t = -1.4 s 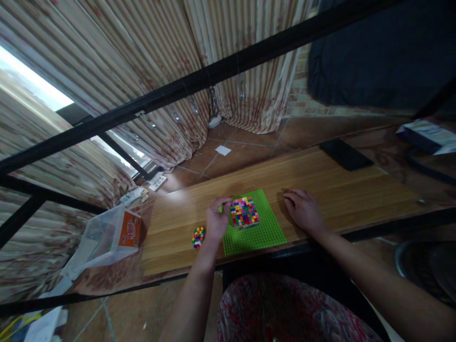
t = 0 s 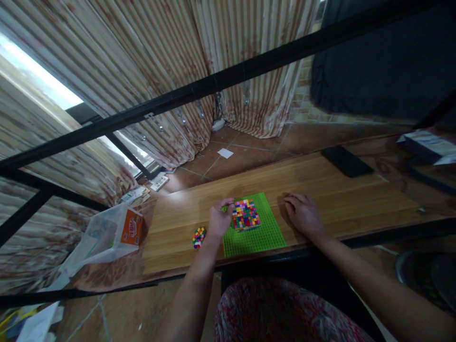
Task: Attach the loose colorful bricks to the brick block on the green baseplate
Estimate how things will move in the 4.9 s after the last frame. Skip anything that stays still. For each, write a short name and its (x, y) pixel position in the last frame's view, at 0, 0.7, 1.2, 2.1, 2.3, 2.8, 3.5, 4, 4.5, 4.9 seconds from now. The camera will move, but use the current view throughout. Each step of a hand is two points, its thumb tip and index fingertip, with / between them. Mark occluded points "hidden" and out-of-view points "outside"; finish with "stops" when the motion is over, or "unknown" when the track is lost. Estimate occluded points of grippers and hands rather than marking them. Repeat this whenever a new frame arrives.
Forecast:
small dark toy brick: hidden hidden (199, 240) (216, 221) (224, 209) (233, 205) stops
left hand: (232, 206)/(235, 201) (189, 249)/(185, 242) (201, 242)/(199, 241) (215, 222)/(218, 221) (223, 212)/(228, 210) (230, 206)/(232, 202) stops

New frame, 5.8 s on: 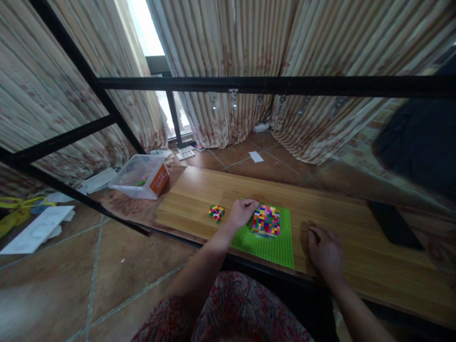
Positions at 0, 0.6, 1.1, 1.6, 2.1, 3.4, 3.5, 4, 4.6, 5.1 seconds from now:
small dark green brick: hidden hidden hidden (225, 224) (284, 212) (278, 208) stops
left hand: (258, 203)/(261, 207) (212, 207)/(215, 206) (203, 211)/(205, 207) stops
right hand: (311, 233)/(308, 229) (283, 229)/(280, 226) (217, 222)/(222, 220) (227, 226)/(225, 227) (284, 214)/(280, 212) (278, 209)/(276, 203) (280, 207)/(277, 205) (276, 205)/(274, 210) (276, 206)/(276, 208) (279, 206)/(277, 208)

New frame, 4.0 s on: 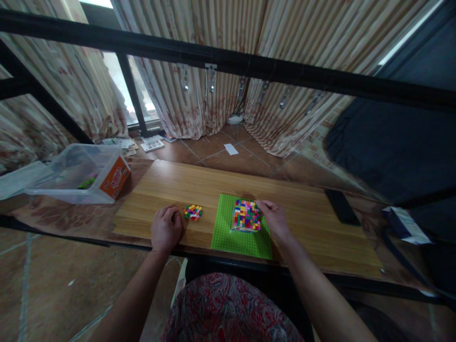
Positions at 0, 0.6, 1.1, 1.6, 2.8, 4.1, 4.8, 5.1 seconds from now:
small toy brick: hidden hidden hidden hidden (200, 216) (257, 203) (257, 203) hidden
right hand: (256, 201)/(253, 206) (255, 202)/(255, 204) (259, 202)/(256, 204) (218, 214)/(212, 214) (201, 219)/(196, 222) (258, 202)/(255, 204) (257, 204)/(255, 205) (270, 200)/(264, 202)

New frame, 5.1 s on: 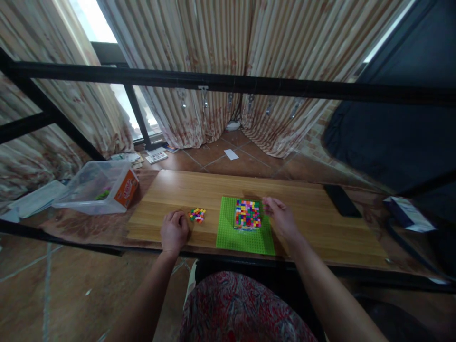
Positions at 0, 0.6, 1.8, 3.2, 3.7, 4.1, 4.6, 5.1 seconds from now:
right hand: (268, 198)/(263, 200) (210, 224)/(204, 226) (243, 205)/(239, 206) (240, 208)/(236, 206) (242, 208)/(236, 206) (241, 208)/(236, 207) (240, 209)/(235, 205) (207, 226)/(204, 227)

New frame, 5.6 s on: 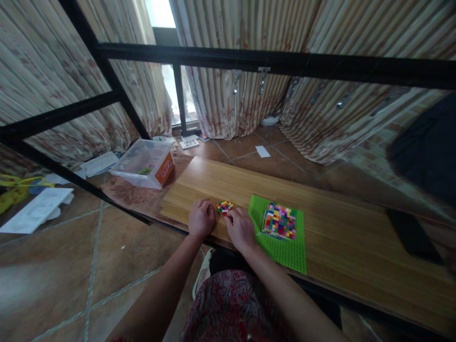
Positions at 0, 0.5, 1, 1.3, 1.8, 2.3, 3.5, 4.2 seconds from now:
small red brick: (225, 215) (266, 217) (276, 205) (275, 205) (275, 205) (276, 205) (271, 205) hidden
right hand: (227, 216)/(226, 219) (269, 223)/(260, 220) (278, 207)/(271, 208) (275, 206)/(272, 212) (277, 206)/(271, 211) (278, 207)/(272, 209) (274, 203)/(270, 207) (269, 205)/(263, 203)

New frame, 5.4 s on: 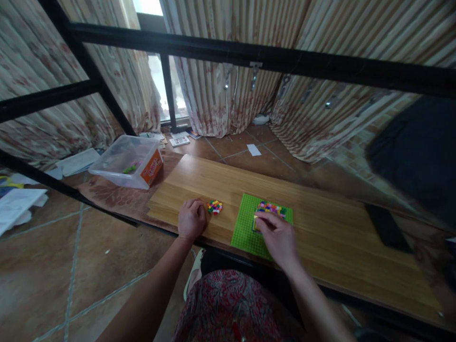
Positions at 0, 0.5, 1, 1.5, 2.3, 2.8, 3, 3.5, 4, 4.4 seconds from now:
small yellow brick: (255, 217) (268, 206) (269, 204) (269, 204) (268, 202) hidden hidden hidden hidden hidden
small pink brick: hidden hidden hidden hidden hidden hidden hidden (219, 212) (240, 215) (271, 206)
right hand: (257, 219)/(252, 217) (272, 209)/(266, 208) (271, 207)/(267, 206) (273, 202)/(273, 201) (272, 203)/(268, 204) (229, 212)/(222, 212) (222, 213)/(216, 214) (221, 213)/(218, 215) (243, 216)/(239, 218) (274, 209)/(267, 209)

